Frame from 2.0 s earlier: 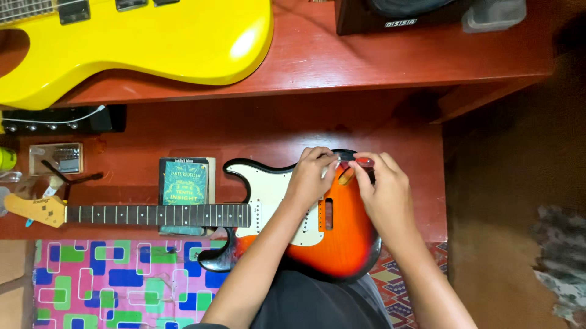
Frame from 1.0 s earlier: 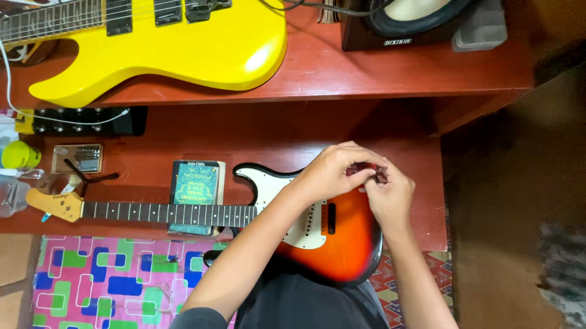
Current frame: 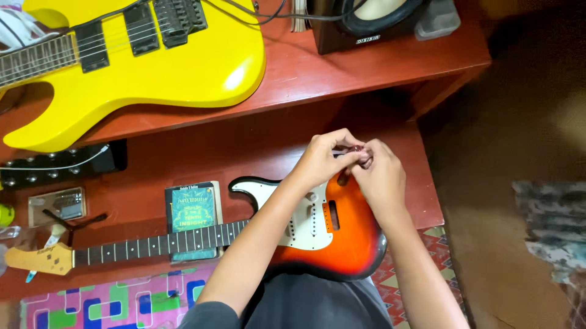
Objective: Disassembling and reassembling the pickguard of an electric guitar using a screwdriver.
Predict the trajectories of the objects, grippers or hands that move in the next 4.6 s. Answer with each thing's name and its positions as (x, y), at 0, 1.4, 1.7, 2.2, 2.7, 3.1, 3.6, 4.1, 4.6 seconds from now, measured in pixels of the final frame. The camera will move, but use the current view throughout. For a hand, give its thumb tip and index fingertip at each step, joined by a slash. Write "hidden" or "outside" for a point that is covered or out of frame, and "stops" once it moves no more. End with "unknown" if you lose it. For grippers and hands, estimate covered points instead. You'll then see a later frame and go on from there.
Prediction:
red-handled screwdriver: (353, 151) (350, 150) (354, 147) (357, 143) (203, 240) outside outside outside outside
left hand: (361, 159)/(363, 148) (357, 157)/(358, 153) (356, 150)/(363, 145) (354, 148)/(363, 140) (201, 245)/(209, 235) outside outside outside outside
right hand: (358, 162)/(364, 154) (360, 154)/(362, 145) (367, 143)/(373, 140) (352, 143)/(373, 144) (271, 281)/(274, 286) (126, 255)/(131, 257) outside outside/(2, 256) (19, 248)/(24, 252)

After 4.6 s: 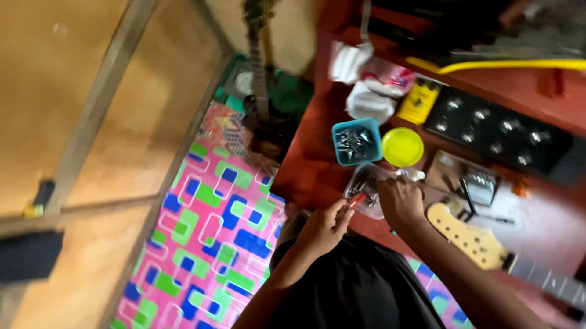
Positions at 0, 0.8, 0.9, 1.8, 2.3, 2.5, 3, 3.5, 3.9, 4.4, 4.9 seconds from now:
red-handled screwdriver: (353, 204) (346, 194) (345, 196) (399, 226) outside outside outside outside outside outside outside
left hand: (353, 212)/(350, 205) (341, 200)/(341, 206) (340, 201)/(341, 206) (412, 240)/(409, 230) outside outside outside outside outside outside outside
right hand: (386, 191)/(386, 196) (383, 192)/(379, 189) (383, 193)/(378, 196) (411, 234)/(416, 231) outside outside outside outside outside outside outside

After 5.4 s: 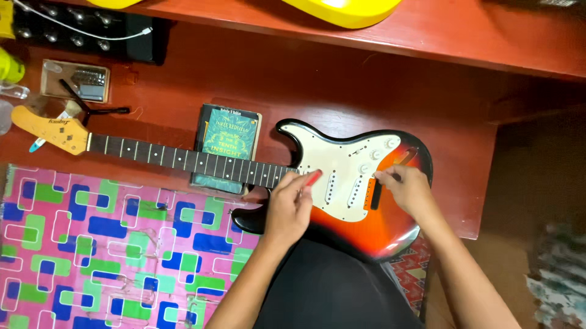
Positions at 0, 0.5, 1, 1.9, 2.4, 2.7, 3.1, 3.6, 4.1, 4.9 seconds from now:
red-handled screwdriver: (309, 181) (417, 218) (430, 195) (419, 191) (418, 180) (426, 179) (417, 177) (406, 174) (405, 175) (416, 190)
left hand: (307, 187)/(317, 176) (394, 217)/(391, 200) (378, 183)/(378, 181) (375, 178)/(382, 174) (433, 190)/(436, 181) (433, 191)/(445, 174) (428, 183)/(436, 173) (399, 184)/(415, 177) (410, 181)/(412, 174) (243, 140)/(246, 119)
right hand: (377, 175)/(379, 179) (412, 214)/(397, 209) (426, 193)/(420, 189) (408, 186)/(418, 189) (406, 195)/(402, 183) (404, 191)/(412, 173) (407, 184)/(414, 182) (418, 184)/(426, 184) (407, 181)/(430, 191) (425, 193)/(442, 216)

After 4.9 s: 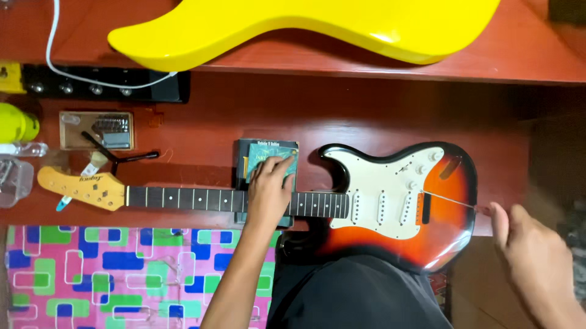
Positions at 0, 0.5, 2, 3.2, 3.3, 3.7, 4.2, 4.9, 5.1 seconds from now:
red-handled screwdriver: (480, 209) (474, 160) (418, 215) (391, 202) (389, 199) (386, 195) (384, 192) (374, 192) (381, 183)
left hand: (291, 177)/(292, 155) (280, 174)/(288, 166) (343, 190)/(342, 192) (341, 185)/(348, 184) (340, 185)/(347, 184) (339, 186)/(347, 186) (341, 186)/(347, 187) (395, 189)/(398, 185) (390, 186)/(395, 178)
right hand: (492, 213)/(512, 235) (503, 160)/(508, 198) (445, 219)/(431, 222) (403, 207)/(405, 214) (400, 203)/(411, 221) (397, 192)/(422, 227) (393, 192)/(416, 218) (388, 191)/(389, 207) (386, 194)/(388, 180)

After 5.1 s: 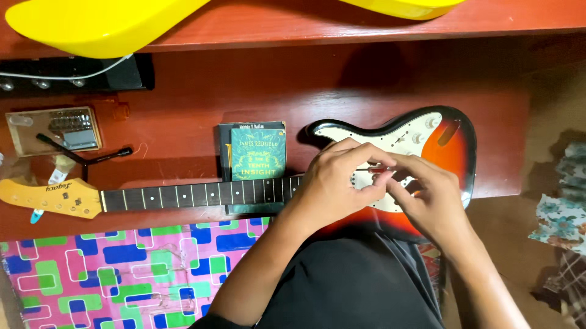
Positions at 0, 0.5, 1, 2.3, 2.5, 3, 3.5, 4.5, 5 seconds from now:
red-handled screwdriver: (377, 170) (377, 171) (382, 179) (385, 174) (390, 183) (285, 273) outside outside outside
left hand: (387, 175)/(393, 166) (387, 180)/(392, 173) (385, 186)/(394, 183) (391, 182)/(398, 177) (403, 183)/(410, 178) (287, 281)/(298, 278) outside outside outside
right hand: (384, 179)/(385, 164) (405, 189)/(391, 174) (417, 191)/(397, 184) (402, 182)/(405, 178) (406, 173)/(422, 179) (325, 295)/(328, 297) outside outside outside

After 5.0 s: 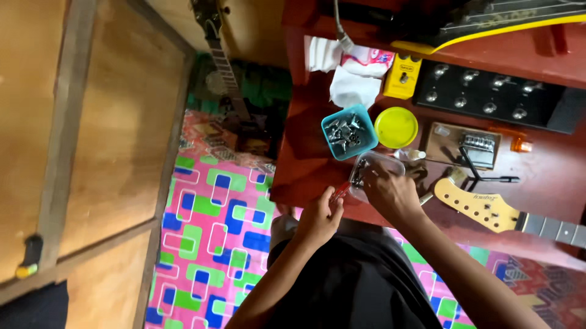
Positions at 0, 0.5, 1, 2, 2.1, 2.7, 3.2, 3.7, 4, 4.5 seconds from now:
red-handled screwdriver: (339, 194) (345, 182) (345, 179) stops
left hand: (341, 201)/(337, 196) (350, 191)/(343, 178) (347, 190)/(342, 182) (347, 191)/(344, 185) (347, 191)/(343, 184) (349, 184)/(341, 182) (353, 187)/(347, 181) stops
right hand: (365, 181)/(365, 175) (371, 178)/(373, 175) (370, 171)/(367, 173) (364, 170)/(363, 169) (363, 171)/(363, 170) (363, 175)/(362, 173) (362, 179)/(362, 171) (363, 169)/(364, 167) (362, 184)/(362, 175) (361, 180)/(361, 174)

